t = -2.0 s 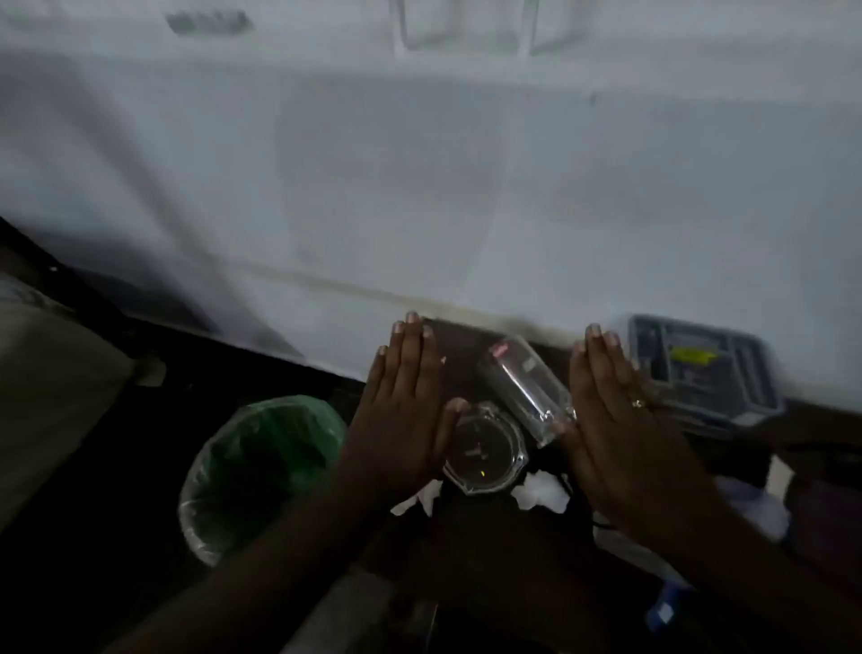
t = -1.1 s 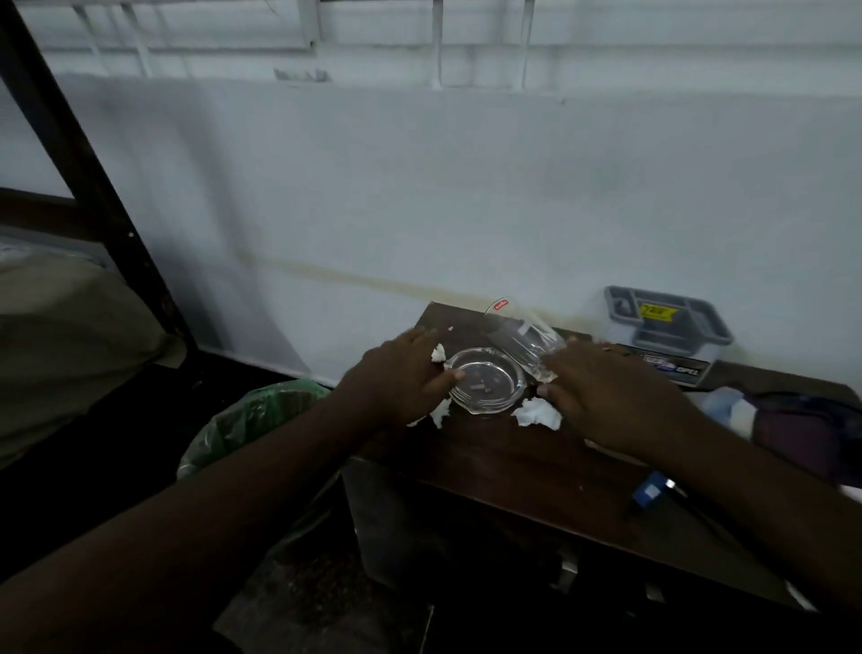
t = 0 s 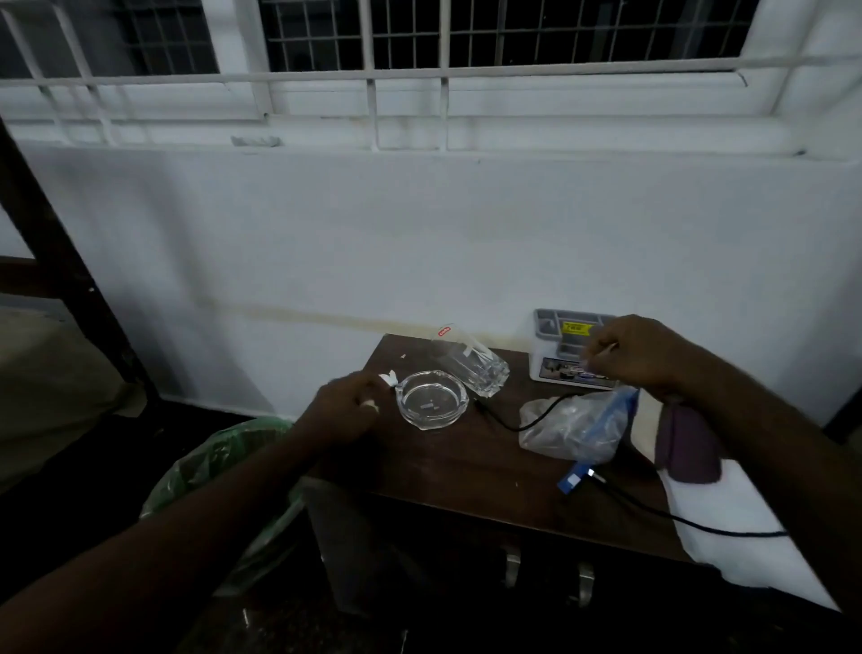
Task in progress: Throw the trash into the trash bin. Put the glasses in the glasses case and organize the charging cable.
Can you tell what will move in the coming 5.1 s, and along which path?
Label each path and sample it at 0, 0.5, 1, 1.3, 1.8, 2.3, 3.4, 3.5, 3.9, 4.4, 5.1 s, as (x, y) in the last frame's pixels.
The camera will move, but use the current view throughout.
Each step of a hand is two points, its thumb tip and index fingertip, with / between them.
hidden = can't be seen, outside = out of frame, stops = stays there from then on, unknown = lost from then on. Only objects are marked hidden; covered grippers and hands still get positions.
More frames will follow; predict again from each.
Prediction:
small white paper scrap: (389, 378) (385, 378) (381, 378) (377, 376) (296, 346) (228, 512) hidden hidden hidden hidden hidden
clear plastic zip bag: (579, 425) (579, 425) (566, 414) (585, 393) (391, 302) (213, 437) (255, 524) stops
blue wrapper strip: (575, 477) (573, 476) (609, 428) (629, 401) (426, 327) hidden hidden hidden hidden hidden hidden
maroon glasses case: (684, 442) (684, 442) (684, 442) (684, 442) (684, 442) (684, 442) (684, 442) (684, 442) (684, 442) (671, 436) (650, 426)
left hand: (366, 409)/(384, 394) (402, 370)/(386, 384) (386, 385)/(388, 376) (382, 362)/(382, 367) (307, 333)/(318, 333) (195, 406)/(206, 416) (345, 347)/(352, 371) (403, 375)/(400, 397) (625, 484)/(621, 473) (661, 513)/(660, 498) (616, 377)/(616, 396)
right hand: (588, 368)/(586, 367) (591, 461)/(599, 393) (592, 389)/(594, 379) (617, 364)/(629, 363) (449, 327)/(429, 327) (235, 441)/(247, 435) (432, 397)/(422, 370) (534, 376)/(519, 363) (705, 517)/(683, 497) (714, 487)/(718, 479) (696, 418)/(687, 401)

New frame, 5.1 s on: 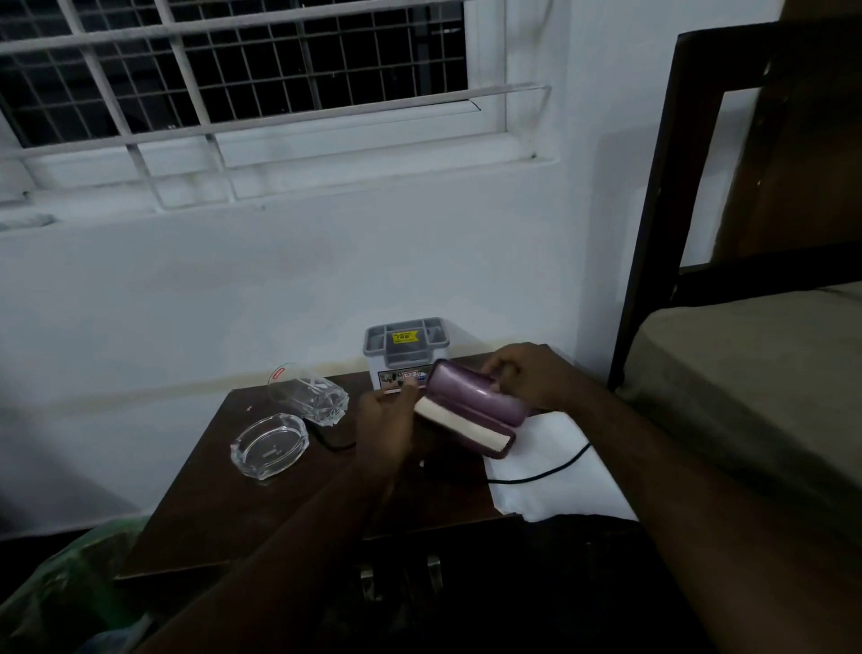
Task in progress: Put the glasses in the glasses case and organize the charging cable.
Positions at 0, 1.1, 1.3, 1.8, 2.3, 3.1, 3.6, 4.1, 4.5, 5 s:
maroon glasses case: (471, 407) (387, 416) (385, 419) (362, 424) (375, 423) (378, 431) (497, 367) (544, 361) (532, 350) (502, 358)
blue-tinted glasses: hidden (504, 352) (412, 357) (378, 444) (395, 429) hidden hidden hidden hidden hidden
black charging cable: (550, 472) (550, 472) (550, 472) (550, 472) (550, 472) (550, 472) (550, 472) (550, 472) (550, 333) (531, 330)
left hand: (411, 376)/(419, 392) (339, 402)/(372, 406) (339, 402)/(372, 406) (338, 403)/(379, 414) (322, 397)/(374, 406) (373, 423)/(360, 407) (462, 390)/(459, 392) (500, 372)/(496, 366) (515, 366)/(514, 347) (500, 362)/(505, 338)
right hand: (492, 391)/(485, 378) (510, 351)/(519, 361) (432, 362)/(429, 356) (395, 437)/(385, 423) (427, 362)/(427, 387) (422, 443)/(421, 413) (513, 406)/(538, 369) (545, 411)/(578, 374) (519, 387)/(547, 366) (530, 328)/(546, 300)

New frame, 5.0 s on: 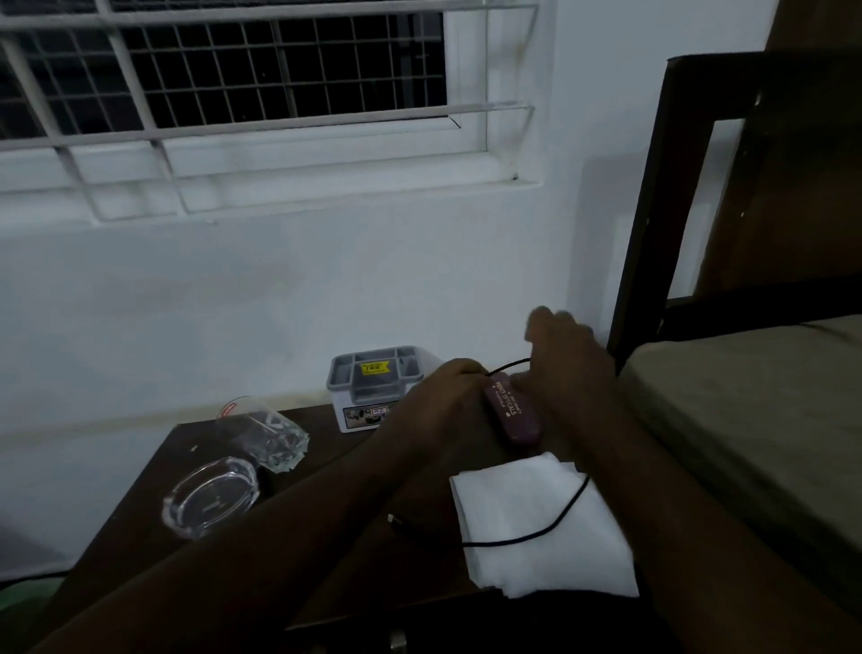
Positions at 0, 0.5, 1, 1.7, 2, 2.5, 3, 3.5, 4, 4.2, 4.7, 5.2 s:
black charging cable: (512, 364) (423, 300) (339, 250) (217, 308) (139, 358) (167, 336) (203, 330) (182, 458) (173, 479) (132, 482) (207, 402) (178, 585)
left hand: (478, 405)/(484, 377) (348, 389)/(359, 390) (272, 404)/(270, 417) (262, 363)/(286, 392) (236, 227)/(253, 240) (241, 240)/(245, 257) (254, 263)/(258, 289) (318, 365)/(331, 412) (324, 416)/(302, 450) (277, 368)/(301, 407) (255, 326)/(263, 351) (267, 499)/(259, 529)
right hand: (511, 366)/(528, 335) (485, 278)/(486, 284) (474, 287)/(472, 295) (355, 287)/(338, 308) (286, 376)/(271, 401) (312, 371)/(291, 391) (331, 356)/(315, 369) (320, 364)/(310, 370) (319, 371)/(308, 376) (308, 377)/(297, 382) (382, 452)/(378, 444) (479, 304)/(464, 305)

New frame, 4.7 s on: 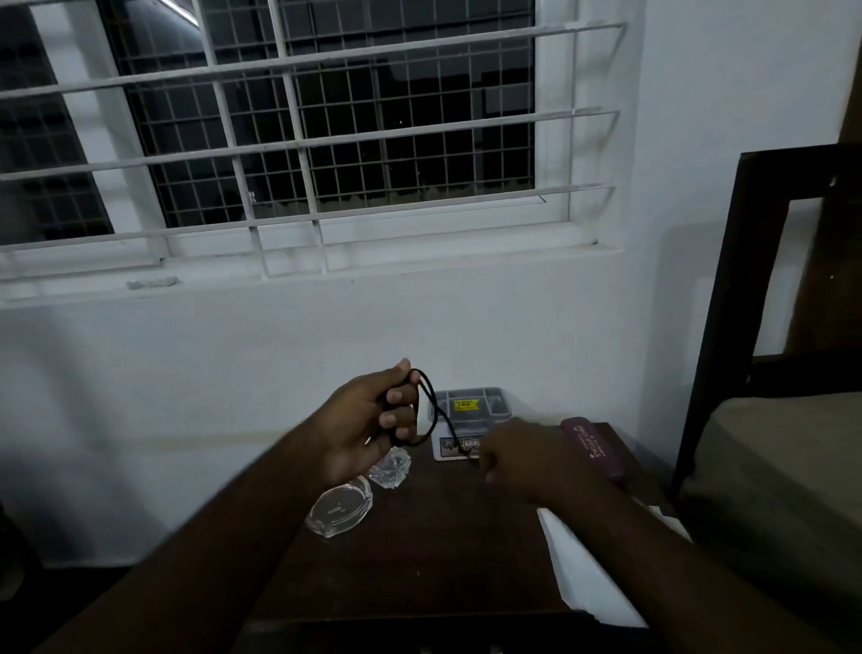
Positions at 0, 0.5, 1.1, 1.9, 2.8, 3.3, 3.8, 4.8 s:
black charging cable: (420, 407) (419, 515) (402, 434) (444, 471) (452, 438) (453, 438) (471, 438) (459, 439)
left hand: (410, 362)/(417, 381) (422, 490)/(416, 511) (415, 424)/(421, 435) (430, 413)/(423, 443) (451, 389)/(431, 424) (449, 381)/(449, 421) (459, 389)/(474, 416) (447, 407)/(448, 425)
right hand: (490, 473)/(484, 466) (572, 353)/(559, 353) (438, 463)/(433, 489) (444, 425)/(418, 434) (459, 424)/(472, 414) (471, 398)/(466, 412) (480, 407)/(462, 399) (465, 424)/(455, 400)

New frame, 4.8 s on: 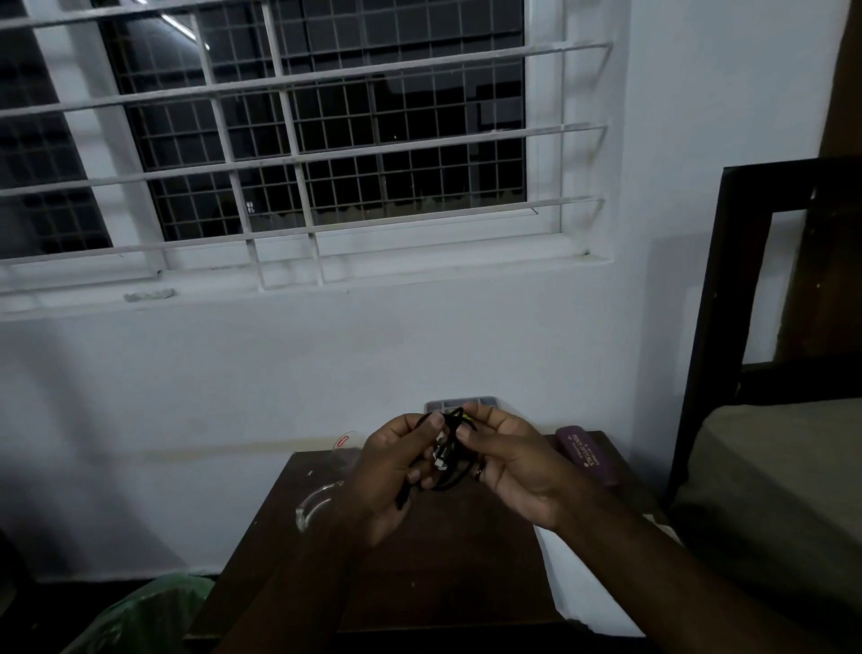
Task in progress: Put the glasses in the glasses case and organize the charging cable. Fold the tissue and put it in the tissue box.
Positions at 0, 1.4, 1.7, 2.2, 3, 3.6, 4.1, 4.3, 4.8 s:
black charging cable: (451, 449) (533, 448) (523, 445) (533, 451) (539, 456) stops
grey-lidded plastic tissue box: (461, 418) (461, 418) (472, 426) (464, 454) (465, 492) stops
white tissue sheet: (589, 583) (589, 583) (589, 583) (589, 583) (630, 570) (605, 549) (609, 552) (609, 553) (602, 551)
left hand: (439, 418)/(441, 435) (527, 460)/(532, 436) (459, 437)/(458, 422) (433, 464)/(438, 454) (591, 587)/(593, 561) (574, 577)/(568, 532) (574, 577)/(561, 534) (576, 577)/(558, 530) (567, 579)/(562, 525)
right hand: (457, 434)/(448, 411) (555, 443)/(556, 445) (529, 440)/(533, 418) (554, 450)/(550, 440) (611, 523)/(609, 509) (615, 519)/(600, 482) (626, 515)/(607, 496) (628, 508)/(605, 495) (630, 566)/(610, 561)

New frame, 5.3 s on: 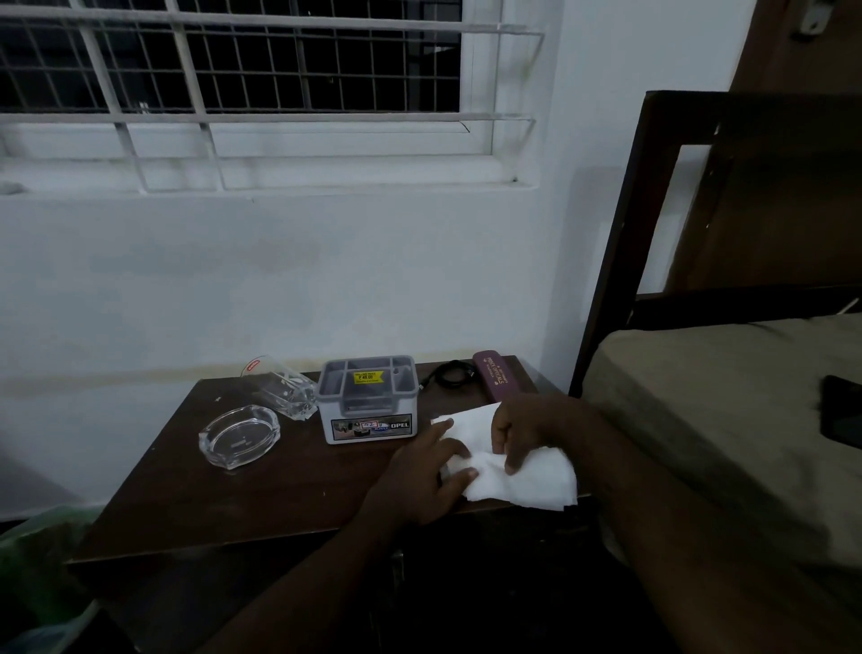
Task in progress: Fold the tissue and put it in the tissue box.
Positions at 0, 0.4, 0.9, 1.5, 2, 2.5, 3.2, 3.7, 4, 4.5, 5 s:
white tissue sheet: (501, 461) (462, 402) (404, 327) (399, 324) (389, 338) (404, 349) stops
white tissue sheet: hidden (457, 442) (457, 442) (457, 442) (457, 442) (457, 442) (457, 442) (501, 432) (502, 438) (498, 441) (425, 354)
left hand: (476, 472)/(470, 453) (452, 384)/(447, 377) (394, 273)/(392, 312) (383, 367)/(405, 351) (387, 367)/(400, 368) (413, 385)/(409, 376) (444, 411)/(403, 387) (436, 398)/(422, 380) (445, 460)/(440, 424) (467, 463)/(455, 437) (458, 369)/(464, 364)
right hand: (509, 470)/(496, 452) (460, 399)/(455, 367) (416, 336)/(426, 297) (397, 354)/(406, 348) (394, 368)/(401, 357) (469, 362)/(465, 364) (493, 418)/(474, 407) (494, 419)/(492, 411) (502, 436)/(501, 426) (515, 468)/(509, 458) (445, 454)/(430, 330)

